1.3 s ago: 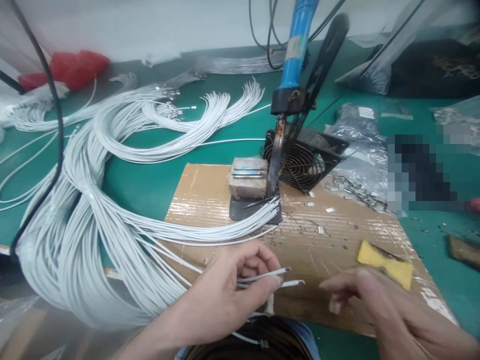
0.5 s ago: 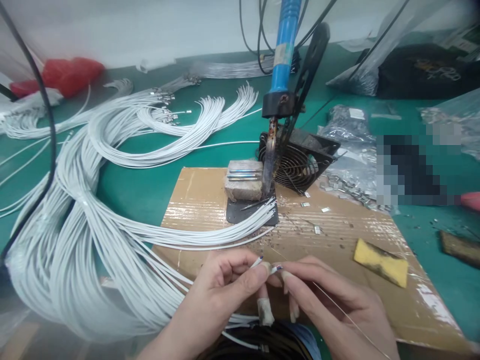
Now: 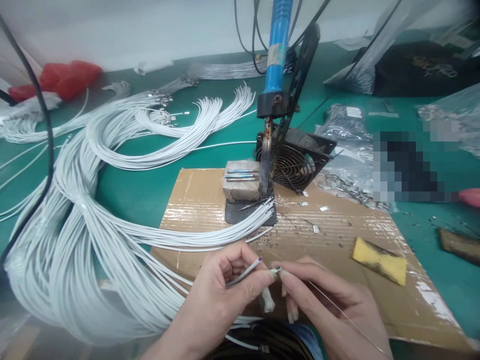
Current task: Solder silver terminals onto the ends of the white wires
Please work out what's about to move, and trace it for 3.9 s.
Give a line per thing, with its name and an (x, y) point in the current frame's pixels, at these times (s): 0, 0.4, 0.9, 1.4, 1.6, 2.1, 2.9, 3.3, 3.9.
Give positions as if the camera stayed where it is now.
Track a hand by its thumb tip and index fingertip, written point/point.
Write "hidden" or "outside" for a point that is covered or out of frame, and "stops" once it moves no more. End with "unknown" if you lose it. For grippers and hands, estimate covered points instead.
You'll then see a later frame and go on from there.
white wire: (263, 275) (250, 280) (248, 282) (247, 273) (244, 274) (249, 268) (236, 242) stops
white wire: (249, 269) (247, 271) (241, 273) (240, 274) (239, 267) (247, 261) (230, 235) stops
thin solder wire: (342, 313) (328, 301) (345, 305) (315, 307) (326, 300) (312, 275) (325, 264) (331, 259) (321, 261)
small silver terminal: hidden hidden hidden hidden hidden hidden (314, 224) (281, 234) (267, 237)
left hand: (278, 268)/(262, 285) (286, 283)/(259, 286) (280, 282)/(259, 289) (268, 256)/(259, 267) (274, 262)/(261, 268) (275, 258)/(266, 265) (261, 234)/(255, 238) (260, 230)/(256, 238) (264, 239)/(259, 246)
right hand: (276, 275)/(271, 267) (281, 275)/(272, 283) (277, 284)/(278, 299) (269, 270)/(265, 275) (281, 264)/(279, 282) (296, 244)/(298, 274) (317, 226)/(319, 228) (282, 233)/(279, 236) (270, 235)/(265, 242)

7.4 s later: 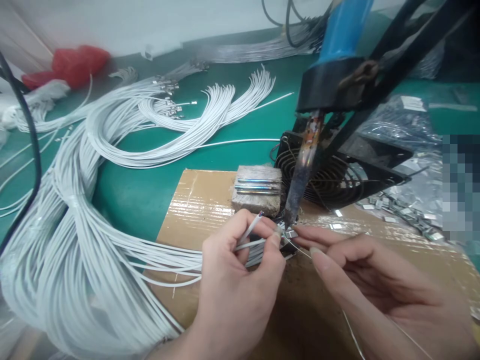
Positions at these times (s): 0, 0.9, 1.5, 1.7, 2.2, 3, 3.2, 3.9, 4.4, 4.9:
white wire: (251, 228) (248, 217) (247, 218) (247, 217) (247, 217) (248, 218) (248, 217) (250, 219) (249, 222) (249, 224)
thin solder wire: (307, 255) (309, 248) (307, 246) (308, 246) (307, 246) (305, 245) (305, 243) (304, 243) (302, 241) (300, 238)
left hand: (283, 237)/(280, 248) (279, 227)/(279, 237) (280, 227)/(283, 239) (279, 226)/(282, 239) (280, 226)/(282, 238) (280, 228)/(280, 238) (280, 230)/(280, 240) (281, 232)/(281, 240) (283, 235)/(280, 243) (281, 236)/(281, 245)
right hand: (309, 248)/(319, 275) (312, 243)/(322, 271) (308, 239)/(318, 265) (314, 245)/(323, 273) (306, 244)/(317, 269) (306, 241)/(315, 268) (308, 241)/(317, 264) (302, 242)/(312, 264) (303, 245)/(312, 264) (301, 250)/(309, 262)

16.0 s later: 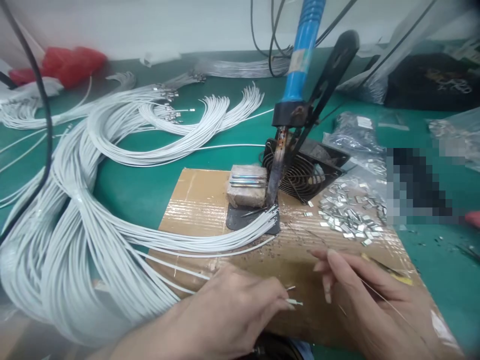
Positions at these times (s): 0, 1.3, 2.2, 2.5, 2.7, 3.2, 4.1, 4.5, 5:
white wire: (281, 301) (246, 283) (249, 287) (252, 290) (255, 289) (249, 280) (246, 272) (247, 268) (245, 265)
thin solder wire: (379, 295) (324, 290) (325, 293) (337, 301) (341, 298) (316, 303) (346, 256) (354, 244) (354, 274)
small silver terminal: hidden hidden hidden hidden hidden hidden hidden (306, 213) (296, 245)
left hand: (279, 296)/(280, 312) (280, 274)/(265, 289) (280, 279)/(266, 294) (271, 280)/(266, 304) (275, 281)/(271, 302) (269, 260)/(265, 285) (272, 258)/(260, 269) (276, 252)/(261, 265) (275, 252)/(266, 262)
right hand: (311, 260)/(301, 260) (274, 272)/(277, 285) (279, 279)/(280, 295) (277, 286)/(279, 294) (281, 290)/(288, 295) (272, 269)/(269, 274) (304, 246)/(304, 270) (311, 215)/(309, 220) (301, 244)/(300, 246)

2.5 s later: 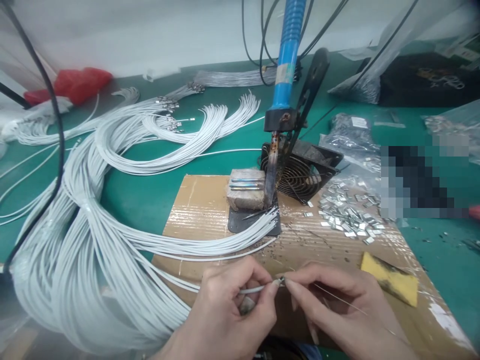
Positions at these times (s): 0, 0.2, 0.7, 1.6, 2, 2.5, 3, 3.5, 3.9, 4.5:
white wire: (253, 290) (257, 289) (250, 280) (248, 272) (247, 268) (246, 265) stops
thin solder wire: (337, 298) (341, 294) (316, 300) (347, 255) (356, 242) (354, 272) (341, 290) (335, 291) (332, 293) (336, 281)
small silver terminal: hidden hidden hidden hidden (306, 214) (297, 245) (277, 254) stops
left hand: (273, 280)/(269, 304) (276, 281)/(273, 301) (269, 260)/(266, 284) (272, 258)/(261, 270) (276, 251)/(262, 265) (275, 252)/(267, 262) (276, 248)/(266, 258) (278, 248)/(268, 258) (277, 247)/(268, 258) (275, 245)/(266, 257)
right hand: (278, 285)/(281, 294) (281, 289)/(289, 295) (272, 268)/(270, 274) (304, 246)/(305, 269) (312, 216)/(310, 220) (301, 243)/(300, 245) (283, 265)/(279, 259) (283, 264)/(279, 254) (285, 262)/(282, 253) (288, 258)/(285, 256)

